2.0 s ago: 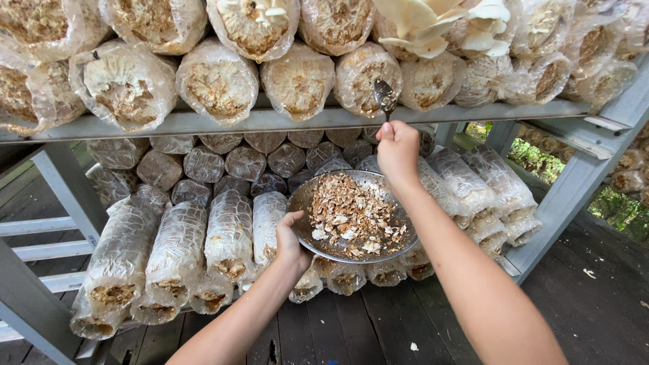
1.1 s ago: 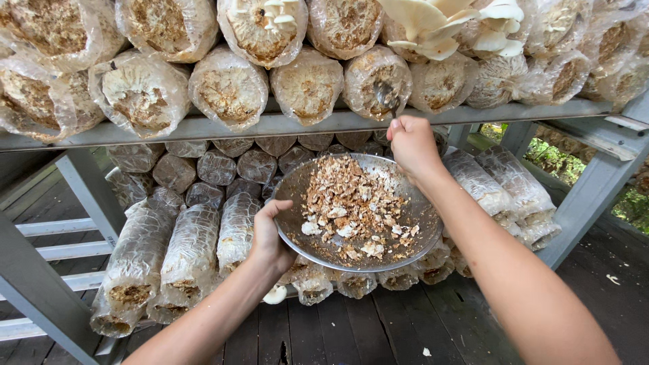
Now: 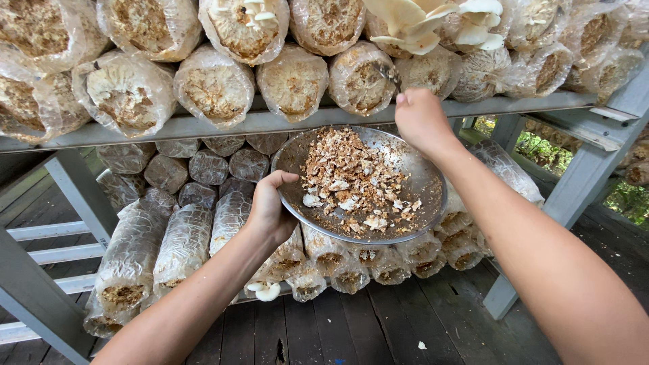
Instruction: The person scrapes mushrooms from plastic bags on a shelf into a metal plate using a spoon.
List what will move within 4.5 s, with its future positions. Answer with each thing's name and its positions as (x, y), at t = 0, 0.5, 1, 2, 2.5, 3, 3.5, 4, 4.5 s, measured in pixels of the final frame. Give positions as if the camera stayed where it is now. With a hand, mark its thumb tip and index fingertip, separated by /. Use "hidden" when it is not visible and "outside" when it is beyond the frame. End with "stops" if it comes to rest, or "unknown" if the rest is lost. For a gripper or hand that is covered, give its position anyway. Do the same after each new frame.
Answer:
round metal plate with mushroom scraps: (360, 185) (363, 188) (368, 188) (366, 187) (361, 187) (362, 189) (369, 190) (371, 198) (363, 194)
metal spoon: (394, 80) (394, 80) (393, 79) (380, 85) (378, 92) (374, 95) (378, 101) (395, 97) (395, 92)
left hand: (295, 180)/(304, 176) (295, 166)/(302, 172) (301, 183)/(308, 180) (299, 184)/(308, 180) (295, 182)/(305, 179) (298, 185)/(306, 183) (304, 186)/(313, 184) (303, 193)/(312, 191) (296, 192)/(305, 190)
right hand: (407, 97)/(399, 117) (405, 95)/(397, 117) (403, 94)/(396, 115) (392, 99)/(391, 119) (400, 110)/(394, 117) (400, 105)/(394, 108) (405, 110)/(397, 110) (426, 106)/(418, 105) (424, 98)/(419, 101)

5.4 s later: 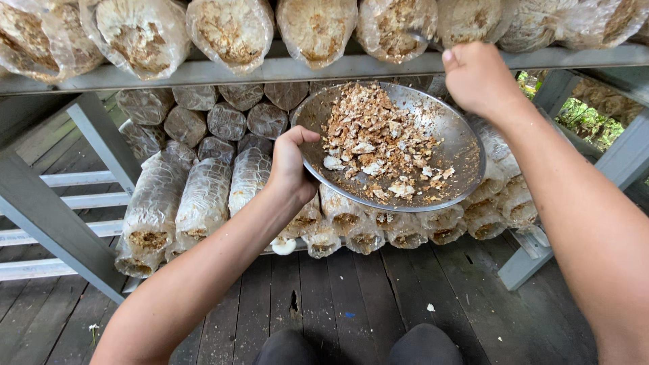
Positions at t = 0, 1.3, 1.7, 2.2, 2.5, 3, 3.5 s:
round metal plate with mushroom scraps: (386, 145) (381, 132) (382, 132) (382, 133) (383, 136) (388, 137) (395, 138)
metal spoon: (432, 43) (419, 38) (416, 27) (416, 60) (415, 59) (406, 53) hidden
left hand: (316, 140)/(308, 141) (309, 129)/(306, 130) (311, 129)/(306, 129) (311, 129)/(307, 131) (313, 130)/(309, 132) (316, 131)/(314, 132) (324, 132)/(322, 133)
right hand: (446, 52)/(460, 81) (439, 51)/(457, 78) (434, 48)/(445, 73) (432, 69)/(441, 89) (429, 71)/(437, 86) (444, 75)/(435, 75) unknown

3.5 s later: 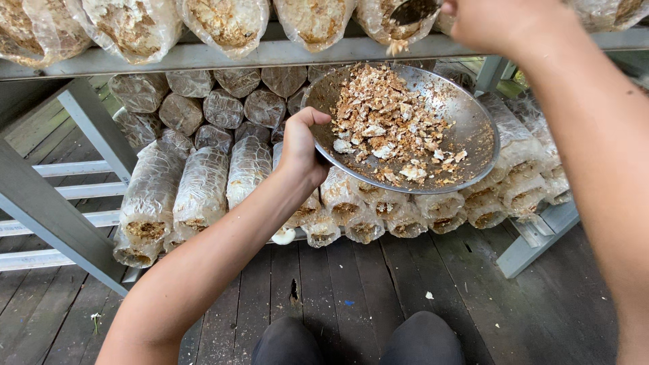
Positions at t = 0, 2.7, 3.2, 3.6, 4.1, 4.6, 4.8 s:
round metal plate with mushroom scraps: (401, 127) (403, 128) (404, 132) (389, 135) (382, 139) (376, 137) (375, 134)
left hand: (327, 120)/(325, 121) (327, 122)/(329, 122) (330, 128)/(336, 124) (319, 129)/(312, 131) (321, 135)/(322, 133) (316, 134)/(324, 128) (314, 131)/(314, 130)

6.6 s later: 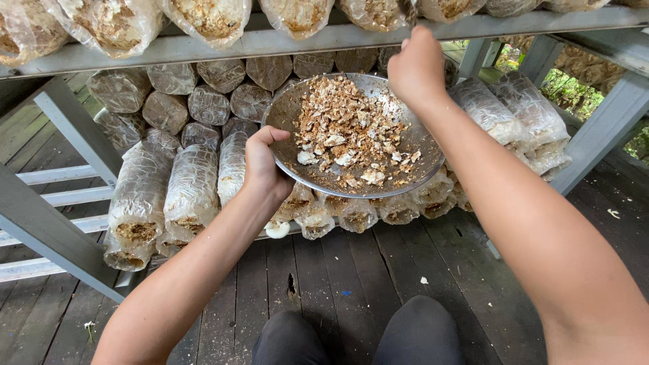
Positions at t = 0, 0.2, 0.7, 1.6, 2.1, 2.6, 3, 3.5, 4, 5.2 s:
round metal plate with mushroom scraps: (353, 135) (353, 138) (343, 135) (383, 122) (382, 117) (388, 118) (386, 116) (368, 127) (344, 168) (308, 128)
metal spoon: (410, 16) (416, 15) (424, 4) outside (412, 6) (413, 7) (394, 18) (407, 57) (384, 137) outside
left hand: (286, 136)/(286, 131) (286, 139)/(286, 133) (277, 137)/(273, 135) (315, 120)/(313, 121) (313, 116)/(311, 116) (317, 115)/(312, 118) (315, 116)/(312, 117) (297, 134)/(299, 127) (281, 184)/(288, 172) (240, 139)/(234, 142)
right hand: (413, 62)/(410, 49) (424, 51)/(415, 51) (436, 45)/(433, 35) (432, 2)/(440, 8) (440, 8)/(443, 18) (442, 14)/(446, 20) (430, 31)/(428, 38) (428, 62)/(437, 63) (405, 156)/(412, 159) (350, 22)/(344, 18)

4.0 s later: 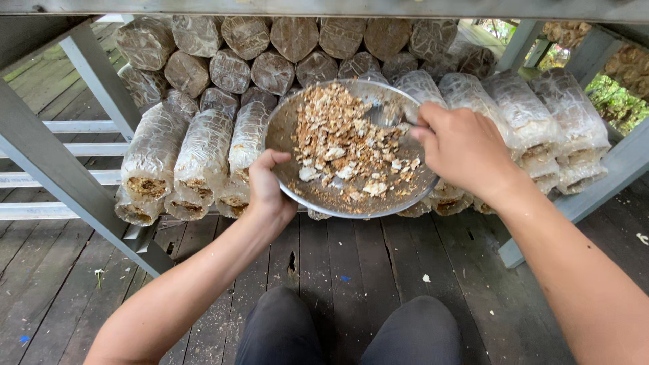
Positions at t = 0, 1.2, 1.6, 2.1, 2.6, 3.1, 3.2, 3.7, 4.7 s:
round metal plate with mushroom scraps: (354, 148) (320, 100) (327, 95) (334, 99) stops
metal spoon: (400, 119) outside outside outside outside outside outside outside outside
left hand: (287, 155)/(297, 146) (249, 103)/(243, 106) (253, 100)/(251, 97) (258, 102)/(259, 100) (264, 104)/(267, 99) stops
right hand: (419, 141)/(426, 145) outside outside (375, 3)/outside (380, 23)/(369, 27) (387, 10)/(375, 11) outside outside outside

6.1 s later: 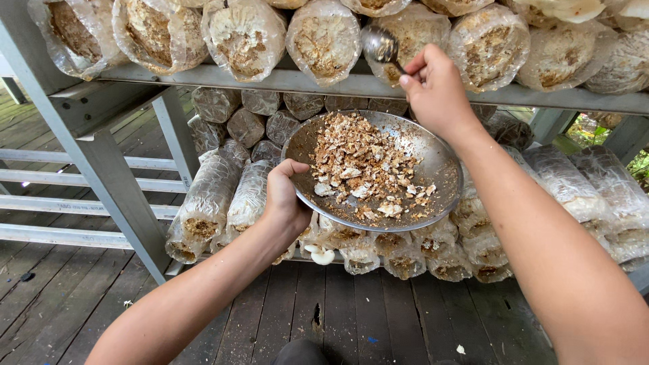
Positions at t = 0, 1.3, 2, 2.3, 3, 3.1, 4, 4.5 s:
round metal plate with mushroom scraps: (372, 170) (400, 164) (402, 168) (401, 168) (401, 167) (401, 168) (390, 170) (394, 171)
metal spoon: (392, 60) (439, 40) (431, 59) (439, 39) hidden hidden (396, 64) (406, 40)
left hand: (306, 169)/(306, 167) (330, 162)/(331, 159) (331, 165)/(334, 160) (331, 165)/(331, 163) (332, 165)/(327, 163) (332, 166)/(326, 165) (323, 168)/(320, 166) (324, 169)/(322, 168)
right hand: (403, 78)/(407, 74) (455, 73)/(450, 78) (451, 86)/(449, 88) (451, 68)/(452, 69) (451, 68)/(444, 61) (449, 74)/(439, 68) (441, 100)/(419, 85) (444, 71)/(429, 65)

